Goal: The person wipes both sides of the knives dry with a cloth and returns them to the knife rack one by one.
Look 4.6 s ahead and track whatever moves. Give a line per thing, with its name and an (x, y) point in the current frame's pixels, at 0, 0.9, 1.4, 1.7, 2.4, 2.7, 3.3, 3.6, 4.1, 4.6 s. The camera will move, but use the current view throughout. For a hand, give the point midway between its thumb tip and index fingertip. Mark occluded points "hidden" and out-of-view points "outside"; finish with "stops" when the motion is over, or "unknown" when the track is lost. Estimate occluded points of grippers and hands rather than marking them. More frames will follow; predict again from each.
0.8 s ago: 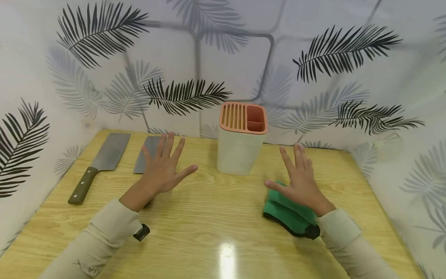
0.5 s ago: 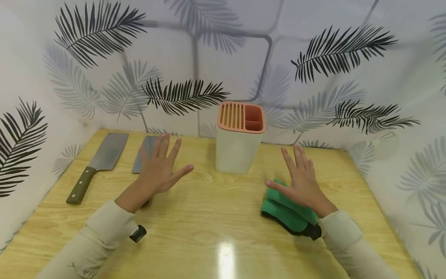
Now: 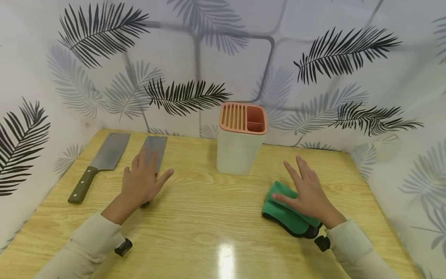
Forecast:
cleaver with worn black handle: (151, 155) (151, 155) (153, 164) (153, 165) (150, 163) (150, 157) (157, 151) (165, 149) (187, 149) (205, 155)
green cloth with black trim: (290, 212) (290, 210) (289, 207) (289, 207) (289, 205) (290, 205) (296, 196) (296, 181) (283, 156) (271, 147)
left hand: (170, 159) (161, 183) (160, 181) (156, 180) (152, 175) (152, 173) (157, 169) (164, 166) (183, 168) (197, 171)
right hand: (275, 176) (276, 201) (281, 199) (281, 198) (281, 196) (283, 195) (290, 186) (289, 173) (281, 149) (272, 142)

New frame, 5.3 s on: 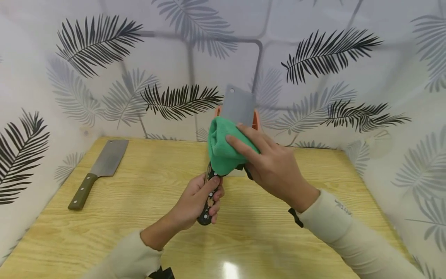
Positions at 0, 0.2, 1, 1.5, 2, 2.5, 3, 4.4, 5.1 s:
cleaver with worn black handle: (226, 151) (227, 151) (235, 158) (237, 161) (236, 160) (226, 145) (239, 159) (227, 154) (238, 158)
green cloth with black trim: (229, 146) (230, 150) (236, 148) (241, 118) (235, 133) (221, 162) (247, 108) (232, 127) (254, 106)
left hand: (221, 179) (223, 182) (233, 190) (229, 195) (230, 192) (220, 184) (229, 193) (221, 176) (221, 180)
right hand: (237, 146) (228, 152) (237, 145) (248, 120) (240, 135) (225, 161) (252, 115) (235, 136) (256, 113)

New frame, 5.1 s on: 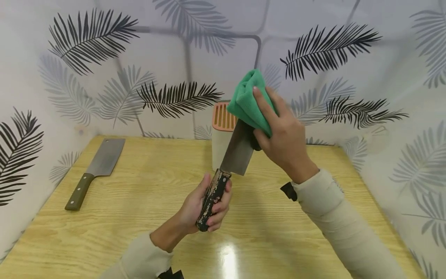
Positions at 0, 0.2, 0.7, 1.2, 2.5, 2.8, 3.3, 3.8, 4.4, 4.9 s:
cleaver with worn black handle: (238, 157) (233, 154) (224, 152) (225, 157) (232, 162) (231, 159) (223, 151) (228, 156) (231, 159) (233, 160)
green cloth with black trim: (253, 103) (244, 116) (229, 145) (245, 134) (258, 113) (251, 128) (237, 158) (245, 154) (248, 125) (251, 120)
left hand: (221, 178) (221, 176) (221, 176) (234, 189) (240, 200) (241, 194) (239, 185) (239, 191) (239, 195) (244, 194)
right hand: (255, 111) (248, 121) (231, 147) (246, 138) (255, 120) (249, 132) (238, 163) (246, 153) (252, 129) (250, 124)

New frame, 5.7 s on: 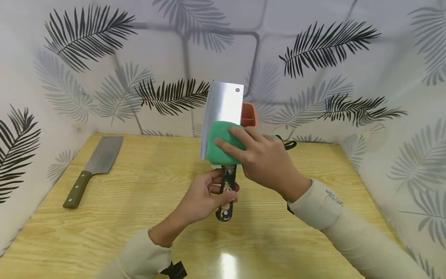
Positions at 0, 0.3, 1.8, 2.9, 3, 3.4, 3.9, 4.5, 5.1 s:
cleaver with worn black handle: (220, 146) (229, 154) (238, 158) (222, 134) (227, 132) (221, 133) (217, 133) (214, 128) (220, 133)
green cloth with black trim: (231, 144) (243, 114) (245, 94) (238, 146) (241, 142) (237, 155) (239, 192) (236, 180) (238, 202)
left hand: (237, 181) (242, 192) (249, 195) (238, 175) (238, 172) (234, 172) (229, 171) (229, 170) (232, 168)
right hand: (230, 143) (244, 119) (248, 100) (236, 148) (239, 144) (239, 155) (240, 187) (240, 172) (232, 190)

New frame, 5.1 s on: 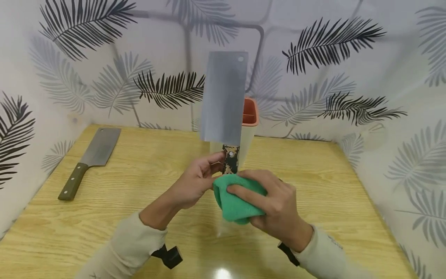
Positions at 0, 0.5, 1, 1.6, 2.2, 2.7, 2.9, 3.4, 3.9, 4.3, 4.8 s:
cleaver with worn black handle: (222, 129) (230, 132) (229, 131) (233, 140) (252, 157) (245, 150) (250, 155) (233, 139) (223, 122) (220, 121) (218, 120)
green cloth with black trim: (239, 198) (245, 176) (241, 203) (251, 169) (286, 131) (264, 145) (280, 118) (272, 166) (285, 206) stops
left hand: (233, 165) (237, 177) (236, 169) (243, 180) (254, 190) (252, 189) (254, 192) (241, 167) (228, 149) (227, 139) (224, 133)
right hand: (234, 187) (245, 166) (234, 196) (249, 164) (276, 130) (259, 139) (272, 120) (268, 159) unknown

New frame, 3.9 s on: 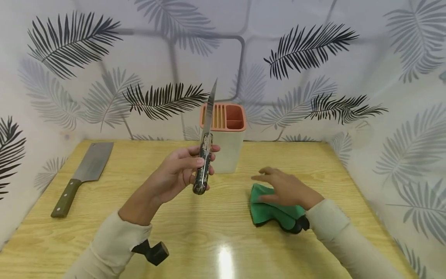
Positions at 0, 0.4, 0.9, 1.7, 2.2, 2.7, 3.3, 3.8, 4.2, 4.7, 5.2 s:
cleaver with worn black handle: (208, 129) (204, 128) (202, 127) (204, 113) (205, 92) (208, 86) (207, 90) (207, 100) (208, 104) (209, 107) (208, 108)
left hand: (214, 154) (212, 145) (208, 139) (205, 111) (213, 84) (218, 58) (214, 58) (213, 71) (213, 79) (215, 87) (215, 91)

